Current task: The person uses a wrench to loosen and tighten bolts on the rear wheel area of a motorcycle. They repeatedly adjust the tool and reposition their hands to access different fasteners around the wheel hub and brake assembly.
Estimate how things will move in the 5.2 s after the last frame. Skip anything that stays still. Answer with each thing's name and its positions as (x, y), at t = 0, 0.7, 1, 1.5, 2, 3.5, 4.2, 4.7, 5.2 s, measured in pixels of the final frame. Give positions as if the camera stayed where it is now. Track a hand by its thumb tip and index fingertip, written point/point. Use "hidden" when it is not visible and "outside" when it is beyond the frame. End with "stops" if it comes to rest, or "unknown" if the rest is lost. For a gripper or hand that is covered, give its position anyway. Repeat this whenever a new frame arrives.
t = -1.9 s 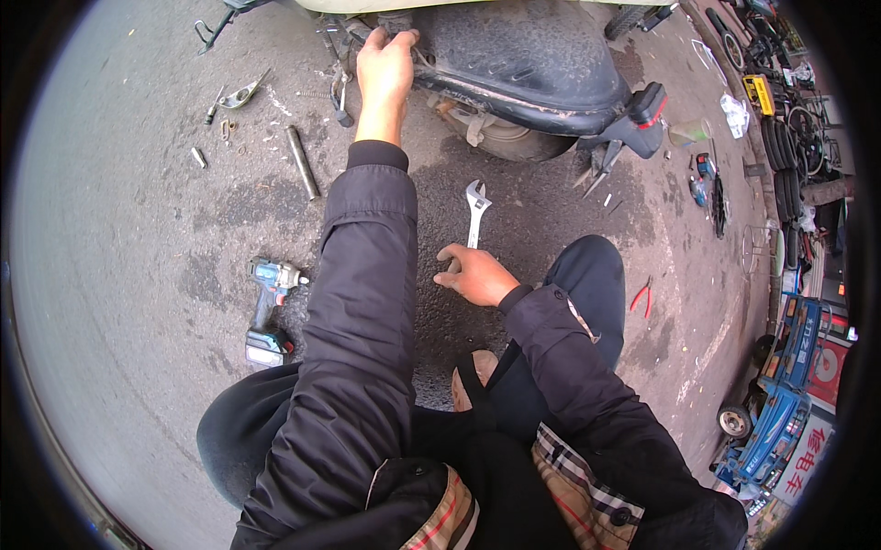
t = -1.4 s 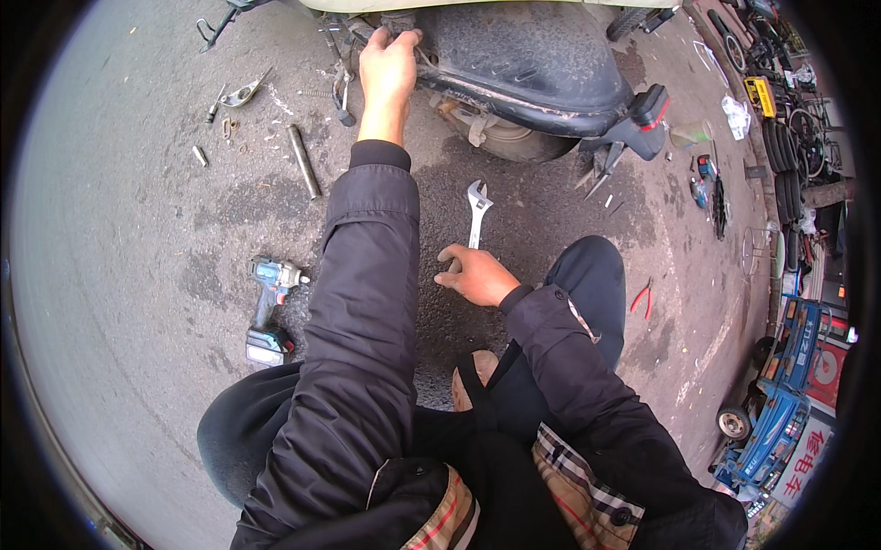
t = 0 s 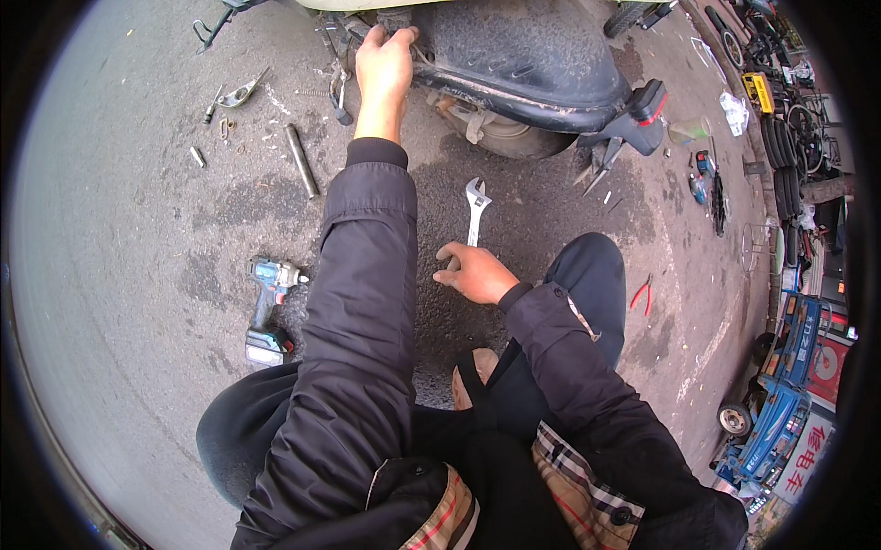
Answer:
silver adjustable wrench: (475, 224) (473, 229) (475, 231) (491, 221) (475, 194) (483, 158) (471, 228) (467, 255) (466, 253)

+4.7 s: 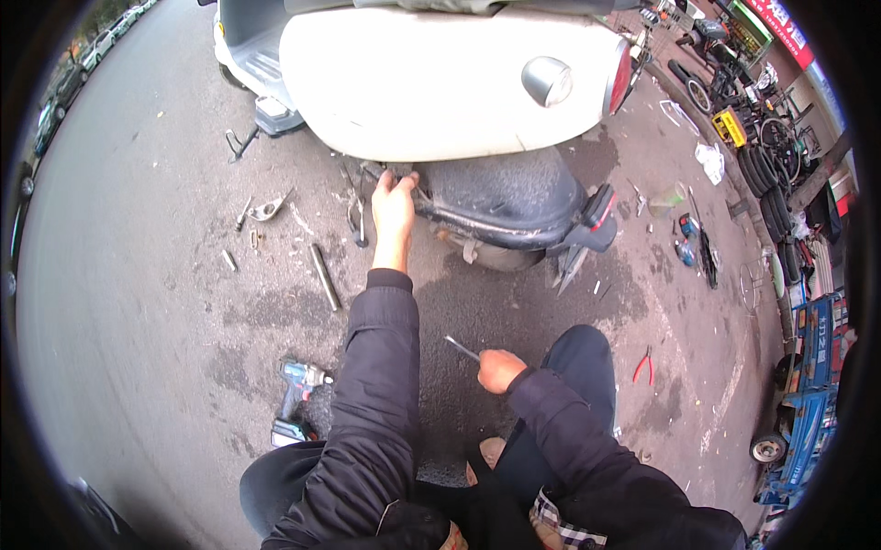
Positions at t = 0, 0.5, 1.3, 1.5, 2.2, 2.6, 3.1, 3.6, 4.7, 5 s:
silver adjustable wrench: (472, 356) (471, 355) (470, 355) (471, 353) (471, 356) (470, 354) (461, 320) (477, 288) (472, 281) (472, 281)
left hand: (412, 175)/(387, 173) (413, 174)/(390, 168) (417, 172)/(402, 173) (414, 170)/(402, 171) (410, 171)/(406, 168) (410, 170)/(406, 167) (410, 171)/(407, 166) (410, 169)/(403, 166) (412, 160)/(387, 165) (412, 161)/(387, 165)
right hand: (481, 370)/(485, 369) (484, 369)/(487, 366) (482, 368)/(487, 368) (483, 367)/(487, 366) (483, 368)/(488, 369) (481, 368)/(485, 367) (470, 335)/(479, 352) (486, 306)/(478, 318) (498, 293)/(468, 289) (492, 290)/(467, 292)

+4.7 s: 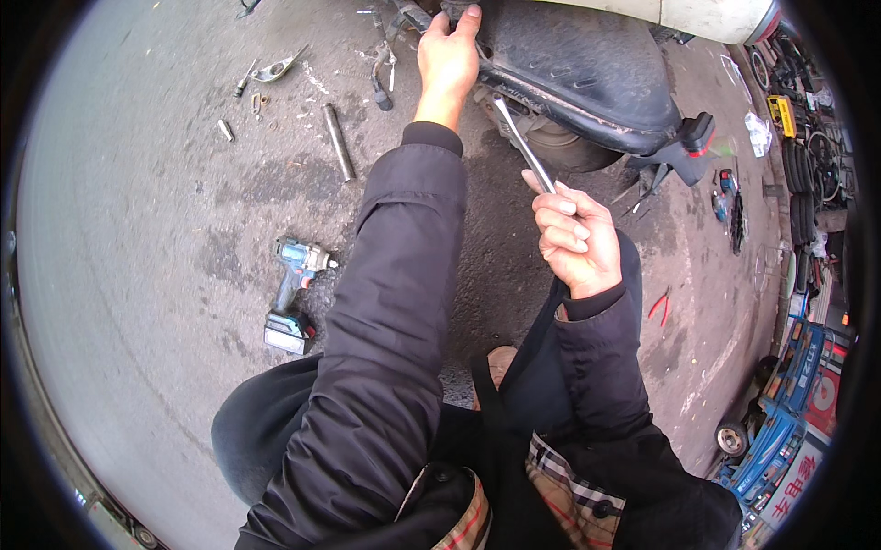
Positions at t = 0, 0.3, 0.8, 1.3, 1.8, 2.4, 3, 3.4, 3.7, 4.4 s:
silver adjustable wrench: (534, 164) (534, 164) (535, 168) (534, 163) (529, 159) (530, 164) (528, 166) (525, 162) (515, 158) (513, 156)
right hand: (564, 185)/(528, 172) (557, 180)/(525, 176) (559, 181)/(522, 179) (569, 178)/(525, 173) (559, 176)/(518, 166) (543, 191)/(528, 183) (521, 195)/(520, 192) (517, 192)/(521, 179) (510, 204)/(523, 186) (513, 208)/(527, 199)

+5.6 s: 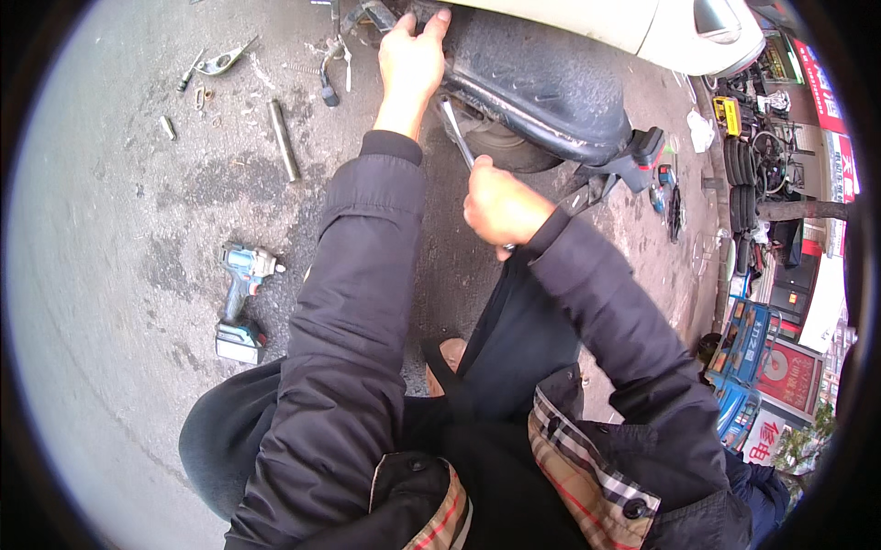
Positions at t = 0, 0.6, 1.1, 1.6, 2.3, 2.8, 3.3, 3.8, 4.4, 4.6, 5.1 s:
silver adjustable wrench: (464, 148) (465, 136) (461, 138) (465, 127) (460, 135) (459, 112) (464, 134) (459, 252) (525, 301) (629, 285) (699, 207)
left hand: (452, 15)/(411, 17) (445, 14)/(421, 25) (444, 14)/(408, 17) (446, 13)/(409, 17) (448, 14)/(409, 18) (447, 15)/(413, 18) (443, 16)/(396, 16) (437, 12)/(394, 12) (415, 9)/(365, 6) (396, 5)/(369, 9) (369, 11)/(352, 14)
right hand: (475, 204)/(490, 194) (474, 172)/(492, 178) (490, 203)/(495, 195) (480, 169)/(498, 189) (479, 181)/(492, 185) (488, 151)/(504, 165) (494, 190)/(504, 197) (472, 276)/(482, 286) (533, 338)/(539, 344) (619, 330)/(615, 331) (690, 209)/(680, 214)

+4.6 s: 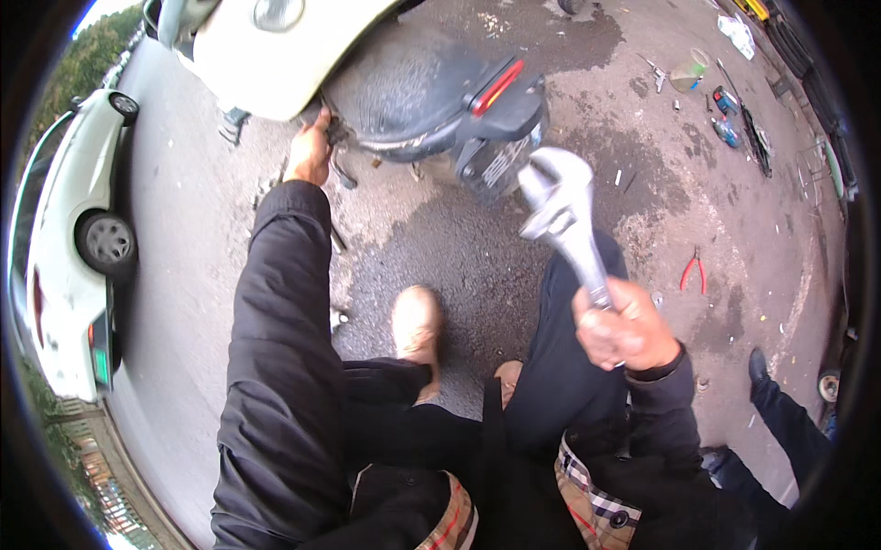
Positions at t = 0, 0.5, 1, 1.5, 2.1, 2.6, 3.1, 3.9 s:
silver adjustable wrench: (582, 252) (692, 101) (613, 99) (639, 143) (617, 123) (551, 111) (529, 113) (635, 181)
left hand: (325, 109)/(324, 116) (311, 125)/(313, 127) (299, 169)/(309, 185) (360, 124)/(357, 198) (431, 114)/(416, 174) (451, 124)/(424, 175) (472, 118)/(426, 172) (471, 109)/(442, 170)
right hand: (580, 315)/(585, 317) (678, 111)/(675, 126) (614, 102)/(617, 123) (651, 139)/(655, 181) (638, 127)/(647, 156) (570, 111)/(583, 141) (541, 107)/(555, 138) (656, 189)/(655, 224)

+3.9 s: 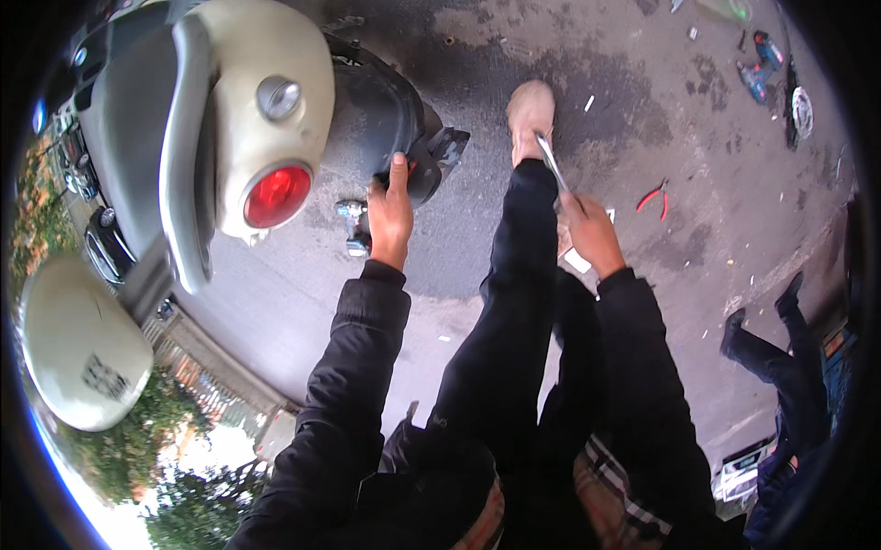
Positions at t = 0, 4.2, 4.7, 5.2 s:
silver adjustable wrench: (556, 173) (348, 205) (399, 179) (415, 191)
left hand: (398, 157)/(394, 172) (170, 182)/(157, 170) unknown
right hand: (565, 195)/(566, 210) (342, 197)/(343, 210) (406, 185)/(419, 184) (440, 149)/(452, 139)

